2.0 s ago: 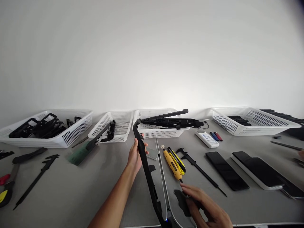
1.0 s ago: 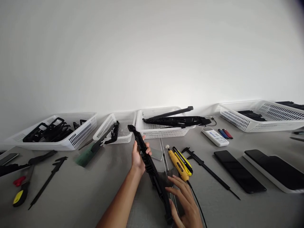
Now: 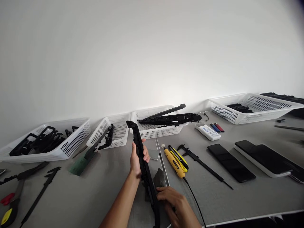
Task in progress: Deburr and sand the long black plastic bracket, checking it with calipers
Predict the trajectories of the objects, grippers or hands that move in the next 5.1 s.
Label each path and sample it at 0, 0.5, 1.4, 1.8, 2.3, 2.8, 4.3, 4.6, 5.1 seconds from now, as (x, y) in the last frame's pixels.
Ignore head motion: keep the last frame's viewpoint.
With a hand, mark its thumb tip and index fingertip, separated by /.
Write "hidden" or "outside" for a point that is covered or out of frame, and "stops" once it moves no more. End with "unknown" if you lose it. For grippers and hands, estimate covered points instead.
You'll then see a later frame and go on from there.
long black plastic bracket: (146, 172) (146, 172) (157, 147) (156, 148) (149, 148) (148, 148) (143, 149) (144, 144) (148, 144)
black calipers: (201, 163) (201, 163) (195, 141) (182, 140) (161, 143) (159, 146) (160, 142) (186, 133) (192, 139)
left hand: (135, 140)/(145, 140) (139, 142)/(148, 147) (142, 143)/(145, 139) (147, 146)/(150, 141) (152, 149)/(156, 140) (152, 149)/(155, 137) (149, 151)/(152, 140) (140, 146)/(144, 140) (141, 145)/(145, 140)
right hand: (167, 201)/(154, 203) (190, 167)/(190, 160) (199, 143)/(202, 144) (183, 143)/(188, 144) (164, 144)/(168, 147) (162, 145)/(170, 148) (163, 141)/(169, 141) (185, 135)/(193, 134) (192, 140)/(199, 141)

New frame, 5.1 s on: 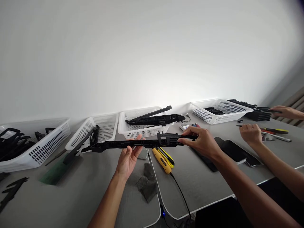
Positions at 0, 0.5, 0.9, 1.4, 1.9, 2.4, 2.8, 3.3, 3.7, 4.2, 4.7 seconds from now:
long black plastic bracket: (138, 143) (137, 144) (137, 143) (137, 149) (149, 87) (160, 108) (158, 119) stops
black plastic bracket with curved end: (94, 136) (94, 136) (94, 136) (94, 136) (94, 136) (94, 136) (94, 136) (89, 134) (99, 130) (138, 147) (133, 146)
black calipers: (177, 137) (177, 137) (177, 137) (182, 140) (180, 155) (178, 152) (176, 152) (175, 152) (174, 152) (176, 158) (156, 148)
left hand: (130, 145)/(134, 140) (130, 145)/(133, 140) (129, 145)/(133, 140) (126, 143)/(130, 140) (149, 97)/(150, 95) (160, 110)/(161, 105) (138, 126)/(140, 123) (101, 129)/(96, 129) (102, 130)/(99, 124) (137, 136)/(141, 136) (131, 136)/(139, 144)
right hand: (178, 138)/(183, 139) (176, 138)/(184, 139) (177, 139)/(184, 140) (181, 143)/(187, 147) (179, 152)/(181, 156) (176, 155)/(179, 155) (176, 154)/(178, 156) (176, 153)/(178, 157) (175, 155)/(177, 155) (172, 159)/(173, 157) (155, 151)/(156, 151)

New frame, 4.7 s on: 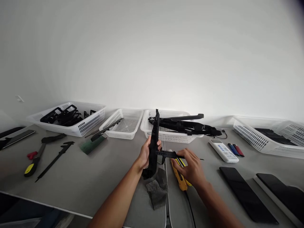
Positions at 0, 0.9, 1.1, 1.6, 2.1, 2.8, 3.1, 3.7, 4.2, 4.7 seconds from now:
black plastic bracket with curved end: (153, 146) (158, 145) (158, 146) (158, 146) (159, 146) (158, 145) (159, 145) (175, 154) (181, 164) (178, 162)
black calipers: (175, 155) (168, 159) (167, 159) (167, 159) (167, 159) (167, 160) (168, 158) (188, 147) (184, 148) (183, 149)
left hand: (152, 134)/(158, 145) (153, 133)/(158, 146) (152, 133)/(158, 146) (152, 134)/(159, 147) (151, 133)/(158, 147) (151, 134)/(158, 146) (152, 133)/(158, 147) (163, 140)/(172, 151) (175, 152)/(177, 154) (174, 155)/(178, 157)
right hand: (173, 158)/(175, 158) (170, 162)/(173, 163) (171, 162)/(173, 163) (171, 163)/(173, 163) (170, 164)/(172, 163) (169, 164)/(172, 163) (171, 162)/(172, 161) (186, 150)/(189, 152) (183, 152)/(186, 152) (184, 153)/(187, 152)

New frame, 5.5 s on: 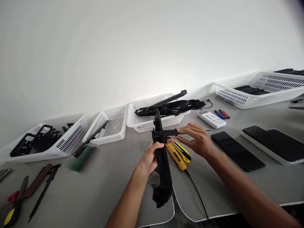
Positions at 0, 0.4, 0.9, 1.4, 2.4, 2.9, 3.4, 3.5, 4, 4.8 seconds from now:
black plastic bracket with curved end: (162, 158) (161, 156) (164, 166) (165, 170) (166, 172) (168, 173) stops
black calipers: (173, 132) (174, 133) (181, 123) (182, 123) (183, 124) (183, 126) stops
left hand: (165, 144)/(171, 144) (165, 144)/(166, 140) (165, 137)/(169, 140) (170, 142)/(173, 151) (171, 141)/(174, 152) stops
right hand: (176, 137)/(177, 135) (175, 136)/(178, 135) (182, 127)/(186, 127) (184, 126)/(186, 124) (184, 127)/(186, 125) (182, 129)/(188, 126) (182, 128)/(188, 126) stops

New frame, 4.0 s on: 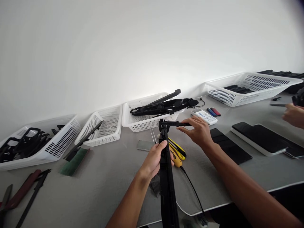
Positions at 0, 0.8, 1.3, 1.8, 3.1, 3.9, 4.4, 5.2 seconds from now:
black plastic bracket with curved end: (166, 171) (166, 171) (164, 171) (163, 171) (156, 166) (152, 161) (159, 150) (145, 139)
black calipers: (178, 124) (176, 125) (178, 124) (178, 125) (177, 131) (168, 129) stops
left hand: (170, 138)/(170, 152) (168, 138)/(170, 152) (167, 138)/(169, 151) (167, 138)/(168, 151) (149, 133)/(154, 141) (138, 131)/(146, 135) (152, 133)/(158, 136) (143, 131)/(147, 128)
right hand: (177, 127)/(181, 125) (176, 127)/(180, 125) (177, 127)/(182, 126) (177, 127)/(182, 126) (176, 134)/(177, 133) (154, 171)/(162, 171) (159, 156)/(166, 157) (172, 142)/(181, 145)

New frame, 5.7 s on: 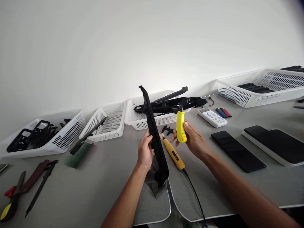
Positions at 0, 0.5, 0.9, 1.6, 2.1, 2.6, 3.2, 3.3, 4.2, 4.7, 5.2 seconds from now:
black plastic bracket with curved end: (154, 136) (150, 133) (152, 136) (154, 163) stops
yellow and black utility knife: (181, 123) (169, 125) (174, 122) (178, 130) (184, 127) (183, 122) (184, 123) (183, 123) (181, 128) (179, 131) (178, 131)
left hand: (154, 134)/(158, 135) (151, 130)/(153, 132) (149, 131)/(153, 132) (156, 132)/(158, 139) (155, 132)/(160, 135) (156, 132)/(161, 134) (156, 133)/(161, 134) (156, 133)/(161, 135) (154, 133)/(161, 133) (151, 134)/(161, 133) (150, 133)/(162, 134)
right hand: (183, 122)/(176, 126) (175, 133)/(168, 122) (177, 126)/(178, 129) (175, 132)/(177, 133) (177, 129)/(180, 130) (180, 124)/(182, 126) (180, 124)/(183, 127) (181, 124)/(184, 126) (176, 132)/(179, 132) (175, 132)/(178, 134) (173, 135)/(176, 136)

